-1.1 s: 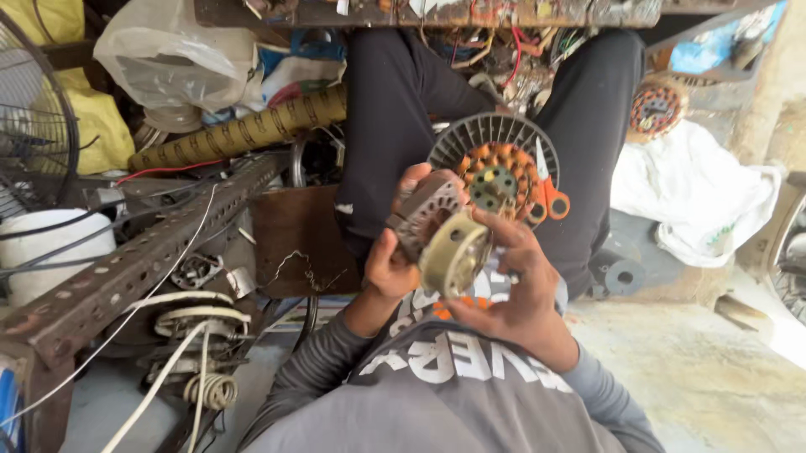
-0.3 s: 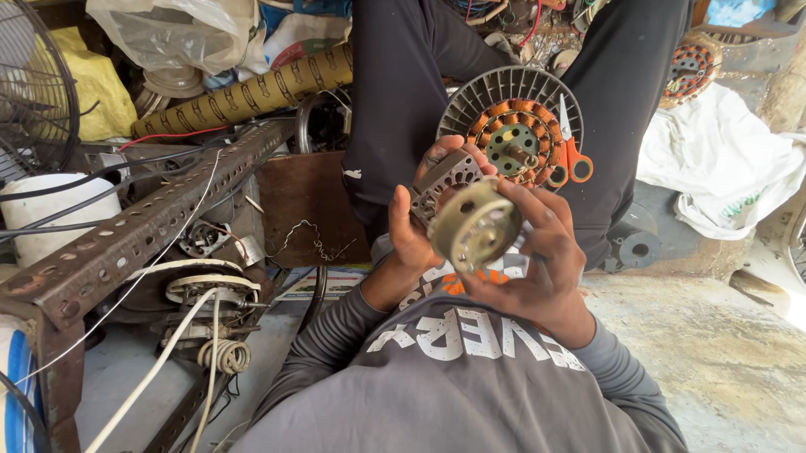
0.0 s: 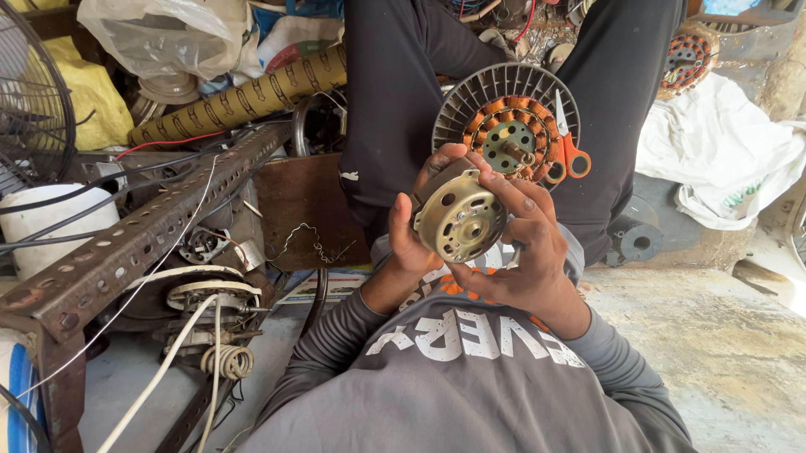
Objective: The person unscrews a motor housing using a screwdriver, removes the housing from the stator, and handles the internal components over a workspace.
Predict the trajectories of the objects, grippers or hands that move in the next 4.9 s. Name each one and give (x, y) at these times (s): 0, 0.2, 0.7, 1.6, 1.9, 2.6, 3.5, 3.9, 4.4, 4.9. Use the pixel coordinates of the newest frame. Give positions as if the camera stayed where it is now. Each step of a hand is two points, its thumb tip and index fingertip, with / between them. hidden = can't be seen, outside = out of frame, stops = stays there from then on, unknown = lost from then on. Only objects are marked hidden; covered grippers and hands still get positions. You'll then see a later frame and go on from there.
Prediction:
brass-colored round motor housing: (461, 219) (462, 216) (452, 185) (456, 201) (455, 188) (459, 194) (513, 214) (536, 223) (533, 208) (534, 210)
square gray slotted stator core: (440, 187) (441, 183) hidden hidden hidden (431, 189) (528, 211) (531, 268) (529, 249) (534, 252)
long thin screwdriver: hidden hidden (497, 159) (525, 195) (508, 159) (509, 167) (569, 155) (555, 179) (554, 161) (550, 163)
left hand: (396, 193)/(461, 151) (398, 191)/(461, 151) (396, 158)/(448, 140) (397, 171)/(457, 150) (390, 160)/(453, 146) (406, 173)/(448, 141) (519, 219)/(495, 125) (517, 277)/(492, 196) (506, 283)/(477, 197) (528, 313)/(496, 219)
right hand: (447, 250)/(504, 227) (447, 250)/(504, 224) (438, 235)/(481, 154) (457, 247)/(497, 171) (448, 233)/(485, 152) (460, 236)/(484, 156) (538, 167)/(507, 147) (537, 207)/(509, 199) (539, 223)/(528, 198) (532, 220)/(521, 194)

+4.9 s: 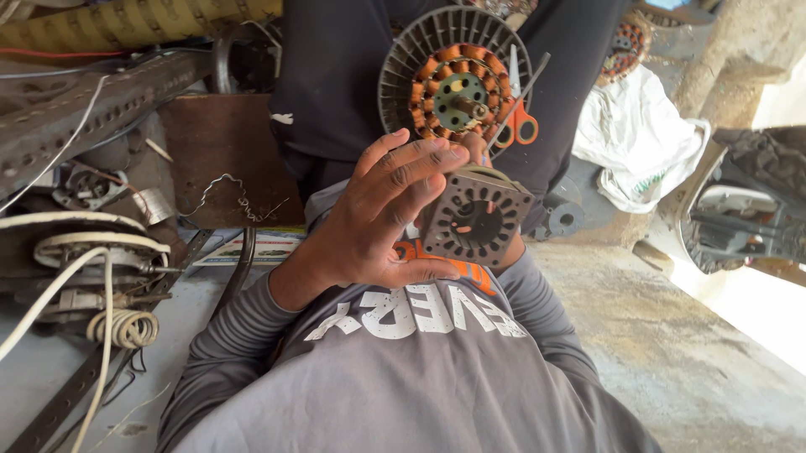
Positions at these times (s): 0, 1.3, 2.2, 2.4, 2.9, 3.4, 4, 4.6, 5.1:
brass-colored round motor housing: (481, 175) (488, 168) (476, 159) (473, 162) (467, 171) (460, 180) (350, 104) (386, 141) (448, 204)
square gray slotted stator core: (476, 220) (488, 215) (488, 199) (487, 187) (465, 190) (440, 173) (345, 78) (370, 109) (436, 183)
long thin screwdriver: (504, 126) (517, 122) (510, 128) (506, 110) (481, 111) (477, 107) (441, 157) (461, 155) (447, 131)
left hand: (464, 283)/(442, 176) (424, 237)/(407, 201) (431, 242)/(422, 233) (442, 240)/(459, 240) (430, 214)/(473, 212) (430, 204)/(448, 176) (346, 124)/(334, 71) (392, 170)/(353, 95) (434, 212)/(425, 175)
right hand: (479, 185)/(469, 157) (520, 189)/(486, 156) (510, 176)/(481, 137) (502, 168)/(476, 131) (453, 229)/(445, 132) (431, 224)/(434, 124) (463, 184)/(454, 178) (474, 180)/(474, 154) (479, 173)/(476, 162)

